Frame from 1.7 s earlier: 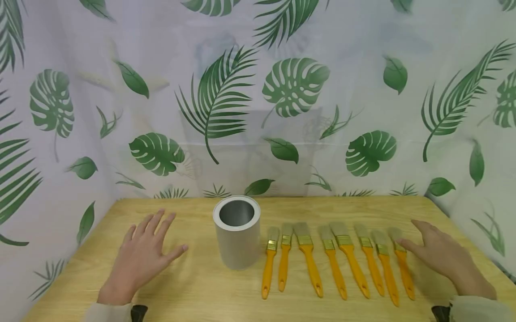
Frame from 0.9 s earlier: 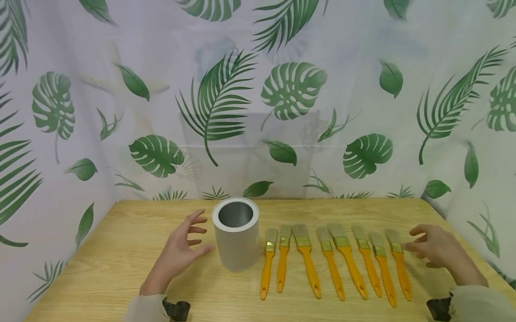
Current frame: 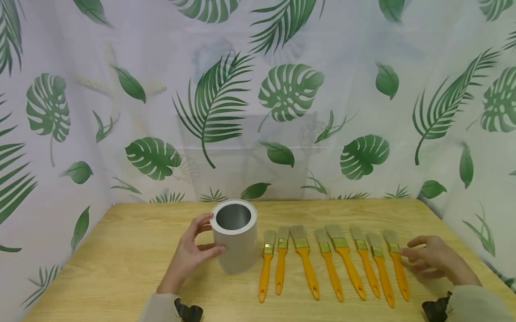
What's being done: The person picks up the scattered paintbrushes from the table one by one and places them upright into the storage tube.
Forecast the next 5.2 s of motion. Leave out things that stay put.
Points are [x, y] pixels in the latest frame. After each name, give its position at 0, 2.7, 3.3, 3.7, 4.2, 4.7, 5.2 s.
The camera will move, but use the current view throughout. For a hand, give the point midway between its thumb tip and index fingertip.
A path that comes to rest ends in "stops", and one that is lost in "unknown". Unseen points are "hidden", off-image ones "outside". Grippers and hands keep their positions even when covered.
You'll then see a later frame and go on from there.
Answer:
narrow orange-handled paintbrush: [397, 261] hidden [400, 255] [389, 235] [376, 222] [363, 208] [339, 199]

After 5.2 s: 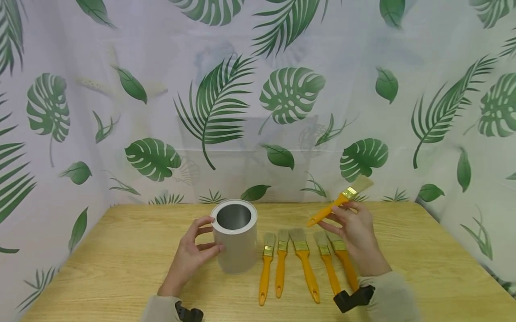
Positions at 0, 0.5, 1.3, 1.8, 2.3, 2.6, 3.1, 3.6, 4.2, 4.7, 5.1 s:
narrow orange-handled paintbrush: [339, 201] [320, 192] [279, 193] [257, 193] [236, 221] stops
right hand: [336, 200] [318, 192] [282, 193] [264, 198] [274, 206] [295, 214] [351, 225] [377, 237] [382, 247] [381, 256] [380, 262]

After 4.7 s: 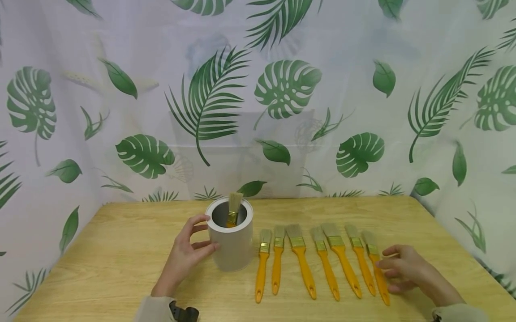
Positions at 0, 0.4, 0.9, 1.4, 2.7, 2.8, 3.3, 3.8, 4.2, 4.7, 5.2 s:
narrow orange-handled paintbrush: [377, 265] [376, 264] [375, 262] [377, 253] [349, 214] [347, 213] [336, 208] [327, 199] [317, 193] [298, 190] [287, 184]
right hand: [377, 251] [375, 257] [375, 257] [376, 246] [348, 216] [346, 216] [336, 210] [327, 204] [316, 196] [298, 192] [288, 186]

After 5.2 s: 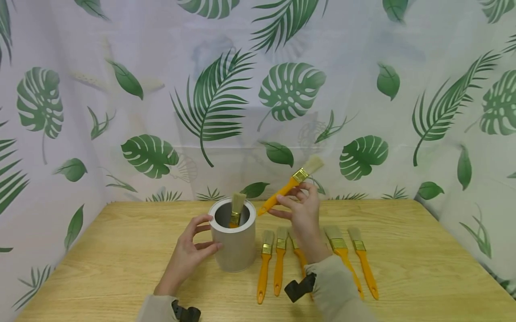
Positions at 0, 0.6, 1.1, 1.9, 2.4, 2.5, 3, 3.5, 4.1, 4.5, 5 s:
narrow orange-handled paintbrush: [290, 186] [267, 186] [246, 197] [226, 221] stops
right hand: [291, 187] [272, 189] [258, 200] [304, 204] [332, 216] [337, 219] [356, 231] [362, 242] [365, 255] [365, 255] [367, 250]

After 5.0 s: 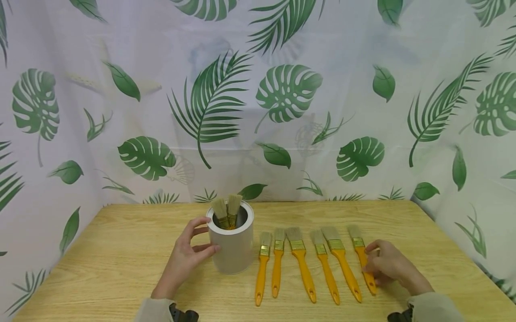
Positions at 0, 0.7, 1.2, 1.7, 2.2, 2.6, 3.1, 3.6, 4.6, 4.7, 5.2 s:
narrow orange-handled paintbrush: [363, 257] [359, 246] [350, 225] [341, 202] [323, 192] [298, 186] [273, 184] [256, 190] [233, 224] stops
right hand: [364, 250] [360, 238] [352, 221] [343, 203] [324, 193] [302, 188] [280, 187] [265, 193] [278, 201] [283, 203] [301, 211]

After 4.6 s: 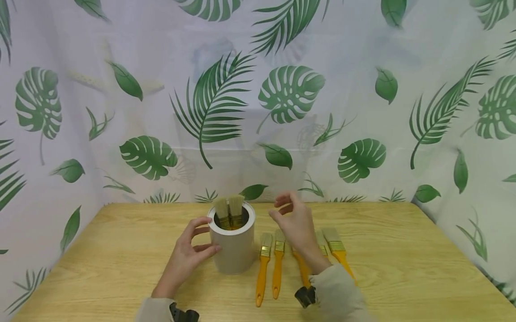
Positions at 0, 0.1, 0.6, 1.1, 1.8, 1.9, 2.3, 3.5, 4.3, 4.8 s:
wide orange-handled paintbrush: [340, 256] [340, 256] [340, 256] [340, 256] [340, 256] [340, 256] [343, 260] [338, 252] [331, 230] [331, 222]
right hand: [280, 202] [284, 204] [302, 212] [334, 223] [347, 244] [347, 247] [346, 254] [341, 245] [336, 227] [334, 220]

